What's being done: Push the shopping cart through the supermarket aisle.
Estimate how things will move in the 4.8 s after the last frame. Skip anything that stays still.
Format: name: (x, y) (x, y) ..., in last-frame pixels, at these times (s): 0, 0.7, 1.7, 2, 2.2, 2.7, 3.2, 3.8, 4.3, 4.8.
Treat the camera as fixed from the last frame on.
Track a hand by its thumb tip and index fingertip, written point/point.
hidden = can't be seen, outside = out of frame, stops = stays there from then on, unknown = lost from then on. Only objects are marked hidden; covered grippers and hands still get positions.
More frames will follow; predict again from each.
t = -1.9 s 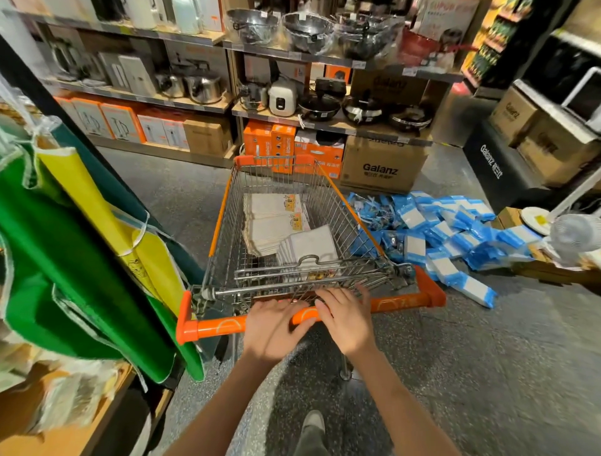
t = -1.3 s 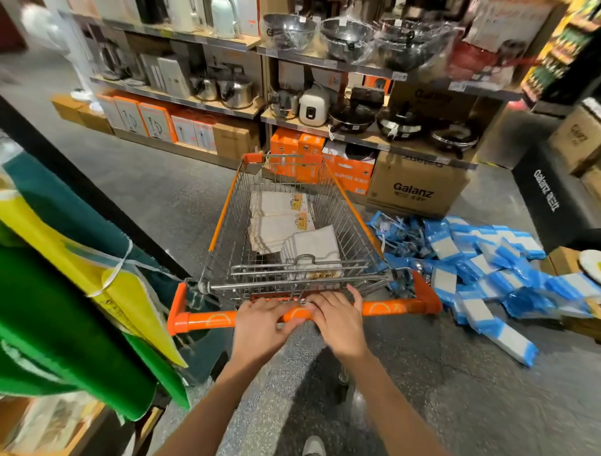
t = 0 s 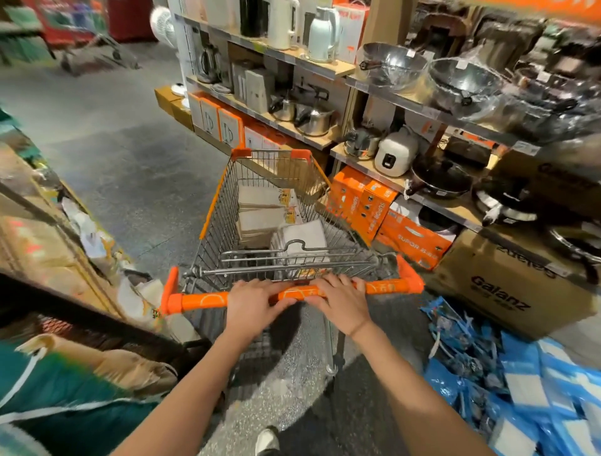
metal shopping cart with orange handle: (280, 233) (274, 183) (251, 139) (237, 128) (229, 121) (212, 106) (201, 97) (191, 86) (186, 84) (185, 87)
left hand: (296, 296)/(289, 282) (295, 214)/(289, 210) (283, 144)/(275, 141) (270, 126)/(262, 128) (261, 114)/(254, 117) (242, 100)/(236, 99) (230, 83)/(224, 84) (219, 70)/(214, 71) (213, 64)/(209, 65) (205, 62)/(206, 60)
right hand: (310, 291)/(309, 278) (302, 214)/(302, 210) (286, 143)/(284, 145) (273, 129)/(271, 129) (263, 118)/(262, 119) (245, 88)/(245, 100) (232, 84)/(232, 87) (222, 66)/(221, 74) (215, 59)/(216, 70) (207, 54)/(211, 64)

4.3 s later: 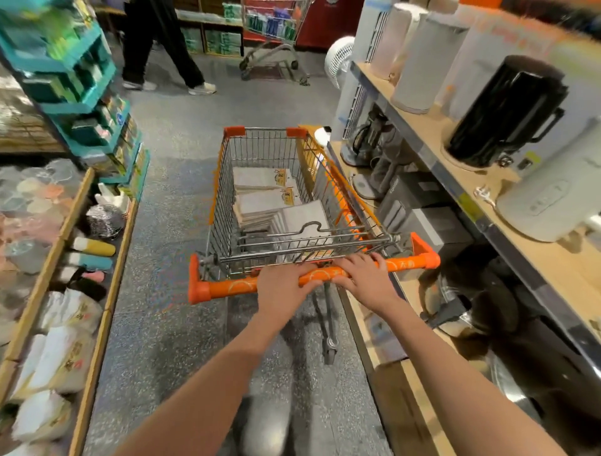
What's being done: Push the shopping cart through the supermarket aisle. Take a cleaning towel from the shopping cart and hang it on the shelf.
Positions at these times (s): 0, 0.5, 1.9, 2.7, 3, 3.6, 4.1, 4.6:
metal shopping cart with orange handle: (286, 212) (292, 211) (286, 185) stops
left hand: (324, 277)/(316, 261) (313, 250)/(322, 235) (280, 231)/(304, 220) (269, 202)/(292, 194) (259, 169)/(282, 169) (263, 156)/(279, 157) (274, 146)/(288, 149) (276, 172)/(290, 172)
right hand: (332, 274)/(333, 263) (323, 240)/(334, 234) (287, 245)/(301, 235) (275, 202)/(297, 211) (261, 188)/(279, 193) (265, 168)/(282, 167) (274, 162)/(292, 168) (284, 179)/(302, 184)

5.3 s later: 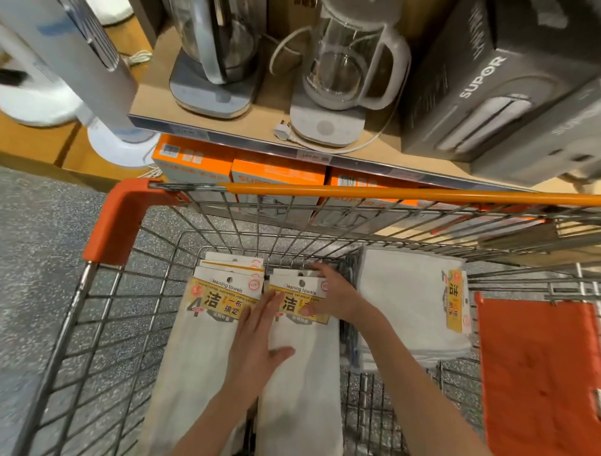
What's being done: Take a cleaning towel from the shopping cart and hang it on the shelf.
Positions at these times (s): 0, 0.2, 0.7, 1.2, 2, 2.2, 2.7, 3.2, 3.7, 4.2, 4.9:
white cleaning towel pack with yellow label: (300, 367) (300, 367) (299, 369) (298, 372) (294, 378) (292, 384) outside hidden hidden hidden hidden
left hand: (295, 352)/(283, 289) (296, 352)/(282, 289) (293, 352)/(281, 293) (291, 353)/(281, 298) (292, 351)/(277, 296) (292, 352)/(272, 296) (361, 400)/(341, 299) unknown
right hand: (299, 317)/(310, 267) (300, 318)/(311, 269) (300, 317)/(311, 266) (303, 324)/(316, 271) (298, 339)/(333, 275) (297, 342)/(335, 279) (381, 366)/(466, 249) unknown

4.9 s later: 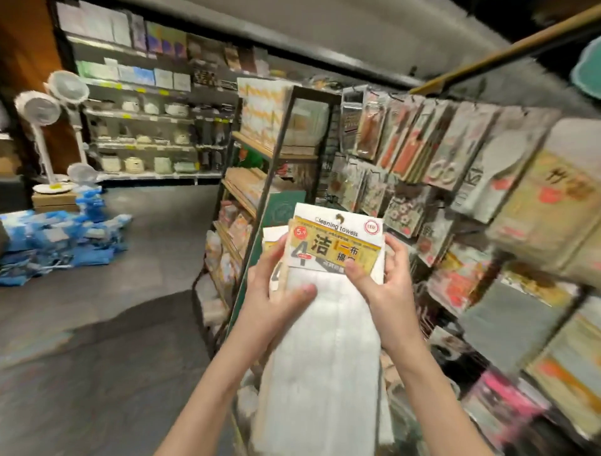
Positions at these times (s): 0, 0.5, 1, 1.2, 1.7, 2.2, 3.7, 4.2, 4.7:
white cleaning towel pack with yellow label: (326, 329) (403, 312) (522, 399) (583, 431) outside outside outside outside hidden
white cleaning towel pack with yellow label: (274, 324) (362, 299) (459, 367) (505, 388) (543, 403) (519, 405) (556, 420) outside outside
left hand: (317, 288)/(292, 234) (403, 283)/(395, 237) (507, 333)/(500, 302) (556, 361)/(545, 326) (578, 393)/(556, 346) (521, 388)/(527, 346) (551, 403)/(555, 359) (575, 431)/(562, 362) (591, 444)/(572, 372)
right hand: (346, 262)/(376, 232) (450, 263)/(481, 255) (585, 358)/outside outside outside outside outside outside outside

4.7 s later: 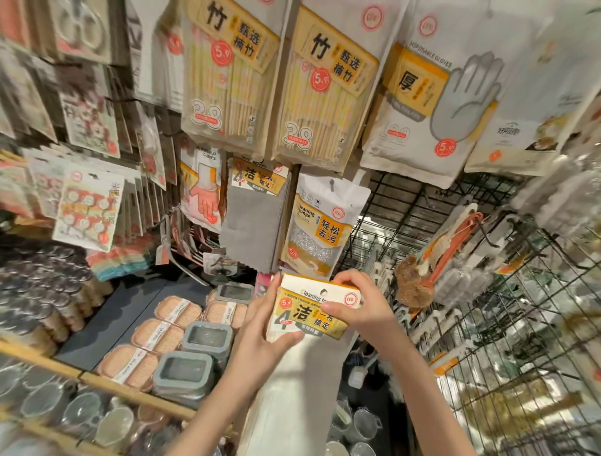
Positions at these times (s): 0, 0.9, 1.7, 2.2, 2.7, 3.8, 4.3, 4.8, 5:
white cleaning towel pack with yellow label: (299, 369) (309, 375) (339, 340) (337, 332) (337, 328) (338, 317) (343, 341) (343, 341) hidden
white cleaning towel pack with yellow label: hidden (274, 357) (257, 324) (253, 316) (252, 315) (274, 321) (279, 351) (283, 358) (304, 354)
left hand: (304, 334)/(281, 272) (299, 339)/(284, 305) (240, 303)/(234, 278) (239, 303)/(235, 278) (237, 307)/(233, 280) (264, 314)/(249, 250) (279, 321)/(265, 264) (288, 319)/(270, 278) (283, 305)/(268, 270)
right hand: (320, 309)/(329, 288) (350, 319)/(351, 301) (365, 310)/(363, 299) (359, 303)/(355, 292) (365, 304)/(360, 294) (353, 293)/(358, 284) (302, 290)/(305, 269) (323, 292)/(326, 277) (344, 295)/(343, 283)

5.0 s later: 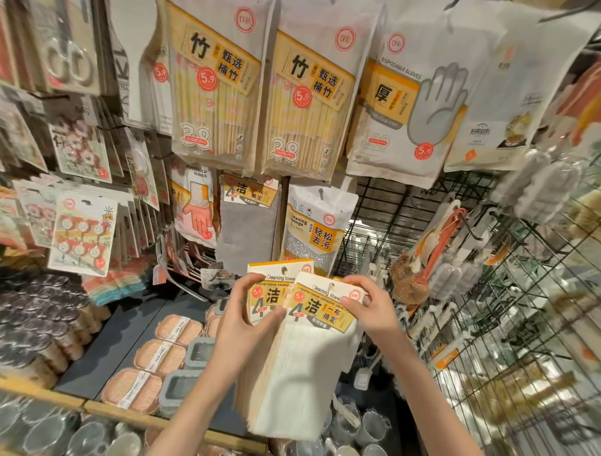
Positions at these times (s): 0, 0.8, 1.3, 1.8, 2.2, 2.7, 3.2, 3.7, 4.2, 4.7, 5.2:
white cleaning towel pack with yellow label: (308, 357) (341, 334) (340, 323) (338, 315) (342, 312) (338, 285) (338, 285) (338, 285) hidden hidden hidden
white cleaning towel pack with yellow label: (263, 334) (275, 327) (268, 324) (273, 326) (283, 333) (298, 345) (312, 365) (340, 345) (340, 331) (333, 322) (330, 325)
left hand: (283, 313)/(267, 280) (263, 304)/(258, 274) (256, 304)/(251, 271) (263, 305)/(258, 274) (273, 308)/(269, 277) (289, 314)/(277, 276) (276, 318)/(276, 301) (261, 313)/(263, 301) (253, 312)/(257, 300) (247, 316)/(251, 302) (223, 326)/(225, 309)
right hand: (342, 298)/(339, 287) (364, 308)/(360, 298) (359, 302)/(361, 293) (361, 296)/(369, 293) (358, 282)/(360, 274) (315, 288)/(315, 269) (345, 311)/(344, 298) (361, 306)/(361, 297) (358, 297)/(360, 290) (357, 295)/(362, 289) (308, 299)/(308, 285)

